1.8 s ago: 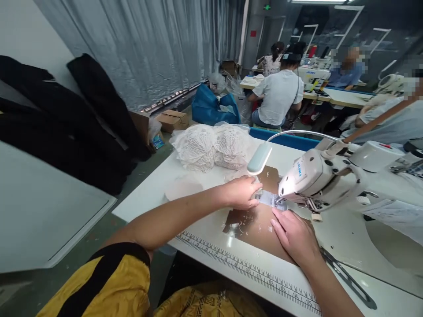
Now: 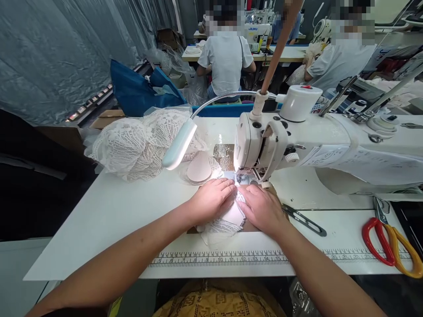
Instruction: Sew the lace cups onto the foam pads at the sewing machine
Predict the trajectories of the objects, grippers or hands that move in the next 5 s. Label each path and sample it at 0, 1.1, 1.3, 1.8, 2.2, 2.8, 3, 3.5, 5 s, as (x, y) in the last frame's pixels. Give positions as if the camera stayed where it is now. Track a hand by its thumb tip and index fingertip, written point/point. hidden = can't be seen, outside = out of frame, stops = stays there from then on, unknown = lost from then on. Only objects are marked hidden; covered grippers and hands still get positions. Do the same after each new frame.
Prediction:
white lace cup with foam pad: (223, 214) (220, 208) (220, 209) (219, 203) (218, 201) (218, 201) (218, 201) (221, 200) (221, 182)
left hand: (235, 199)/(237, 189) (233, 201)/(233, 198) (231, 199)/(232, 196) (229, 194)/(240, 191) (223, 195)/(236, 194) (222, 195)/(237, 195) (221, 195)/(237, 193) (228, 195)/(239, 188) (227, 198)/(235, 189)
right hand: (241, 200)/(238, 189) (249, 196)/(238, 192) (249, 195)/(238, 193) (247, 196)/(237, 189) (252, 196)/(241, 187) (251, 196)/(238, 189) (248, 196)/(236, 190) (249, 194)/(239, 186) (248, 198)/(237, 193)

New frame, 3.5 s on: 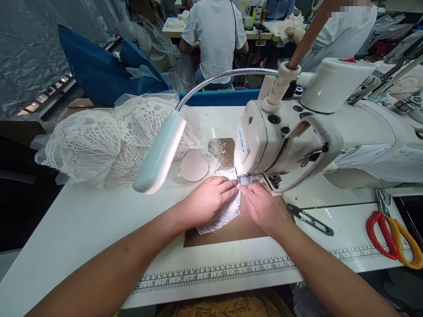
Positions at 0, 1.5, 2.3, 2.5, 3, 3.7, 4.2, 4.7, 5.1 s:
white lace cup with foam pad: (219, 203) (218, 184) (221, 180) (221, 179) (220, 178) (217, 175) (215, 173) (214, 179) (214, 194)
left hand: (228, 199)/(240, 191) (228, 204)/(237, 192) (231, 201)/(239, 187) (233, 200)/(237, 183) (234, 200)/(237, 182) (230, 194)/(239, 187) (230, 191)/(237, 184) (228, 200)/(229, 178) (231, 208)/(225, 213)
right hand: (251, 195)/(239, 186) (251, 201)/(238, 195) (250, 197)/(239, 187) (252, 198)/(239, 188) (252, 204)/(239, 200) (251, 200)/(239, 194) (252, 196)/(237, 186) (252, 196)/(240, 188) (254, 197)/(243, 191)

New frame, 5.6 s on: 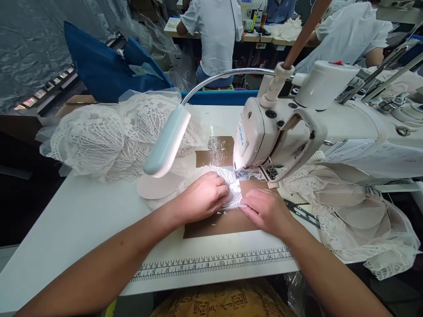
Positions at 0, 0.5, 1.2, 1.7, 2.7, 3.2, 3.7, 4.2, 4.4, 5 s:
white lace cup with foam pad: (213, 188) (212, 188) (211, 185) (211, 181) (208, 170) (197, 168) (220, 241) (212, 240) (211, 246) (209, 245)
small dark thread snips: hidden hidden hidden hidden hidden hidden hidden (259, 209) (248, 207) (240, 202)
left hand: (231, 197)/(226, 200) (234, 201)/(240, 193) (229, 195)/(236, 186) (224, 189)/(234, 180) (223, 179)/(222, 168) (203, 173)/(208, 171) (223, 283)/(239, 265) (207, 220)/(212, 194) (214, 221)/(211, 219) (218, 218)/(214, 222)
right hand: (242, 204)/(244, 208) (242, 204)/(244, 209) (243, 201)/(241, 204) (244, 196)/(239, 195) (238, 193)/(238, 187) (272, 212)/(271, 210) (293, 209)/(283, 200) (262, 217)/(252, 207) (244, 212)/(234, 206) (229, 203)/(223, 205)

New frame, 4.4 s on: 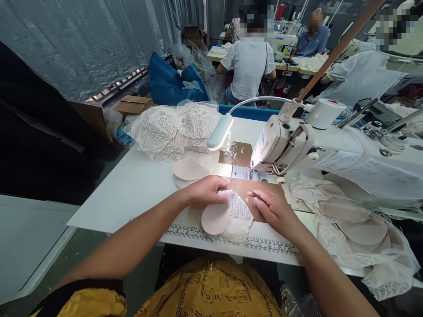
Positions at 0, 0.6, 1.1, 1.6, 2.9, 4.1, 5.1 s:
white lace cup with foam pad: (192, 172) (192, 172) (192, 172) (192, 172) (192, 172) (192, 172) (201, 186)
white lace cup with foam pad: (224, 218) (223, 217) (224, 215) (223, 217) (224, 225) (226, 223) (249, 233)
small dark thread snips: (258, 196) (252, 191) (246, 195) (242, 196) (239, 199) (240, 199) (245, 219)
left hand: (230, 200)/(227, 200) (233, 198)/(229, 202) (236, 194)/(230, 201) (237, 197)/(222, 201) (235, 203)/(227, 207) (234, 202)/(227, 207) (199, 185)/(197, 183)
right hand: (254, 198)/(246, 194) (244, 189)/(237, 191) (243, 197)/(238, 194) (239, 197)/(237, 199) (237, 201)/(234, 201) (238, 203)/(235, 200) (251, 219)/(249, 224)

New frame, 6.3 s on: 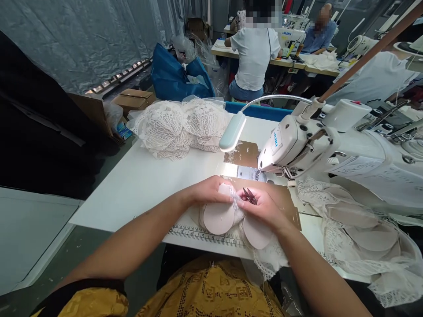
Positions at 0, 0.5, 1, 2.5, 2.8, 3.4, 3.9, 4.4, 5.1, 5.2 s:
small dark thread snips: (249, 195) (245, 192) (241, 192) (238, 192) (244, 186) (246, 196) (244, 195) stops
left hand: (237, 202)/(235, 201) (238, 194)/(236, 199) (239, 195)/(230, 202) (240, 199)/(225, 203) (237, 196)/(227, 202) (236, 200)/(239, 187) (238, 198)/(234, 206) (239, 201)/(232, 208) (224, 201)/(233, 190) (225, 201)/(235, 189)
right hand: (237, 202)/(235, 201) (245, 192)/(239, 191) (239, 194)/(236, 194) (235, 193)/(236, 196) (243, 186)/(243, 189) (237, 200)/(238, 204) (243, 197)/(238, 194) (239, 198)/(238, 200) (234, 200)/(233, 193) (232, 200)/(233, 199)

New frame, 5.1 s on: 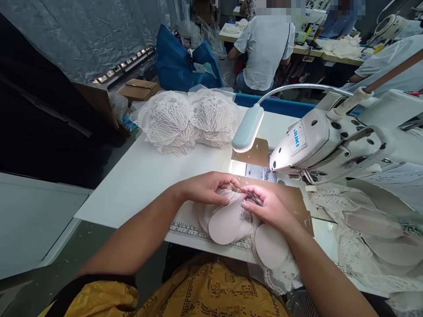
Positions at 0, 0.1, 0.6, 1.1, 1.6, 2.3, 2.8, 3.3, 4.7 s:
white lace cup with foam pad: (226, 219) (228, 220) (226, 219) (226, 224) (225, 222) (223, 226) (176, 216) (154, 129) hidden
white lace cup with foam pad: (272, 250) (272, 250) (272, 251) (274, 258) (274, 258) (275, 252) (224, 183) (168, 107) hidden
small dark thread snips: (252, 196) (253, 197) (292, 226) (257, 200) (252, 203) (293, 218) (247, 167) (204, 120) hidden
stack of white lace cups: (188, 120) (188, 120) (188, 120) (188, 120) (188, 120) (188, 120) (188, 120) (188, 120) (178, 180)
left hand: (233, 203)/(243, 191) (234, 203)/(245, 190) (231, 206)/(239, 190) (245, 207)/(242, 206) (246, 206)/(241, 204) (235, 216)/(232, 210) (172, 209)/(185, 202) (178, 134)/(174, 107) (152, 171)/(167, 149)
right hand: (243, 202)/(241, 194) (241, 202)/(242, 200) (278, 228)/(278, 217) (256, 205)/(251, 197) (246, 207)/(244, 201) (275, 223)/(276, 212) unknown

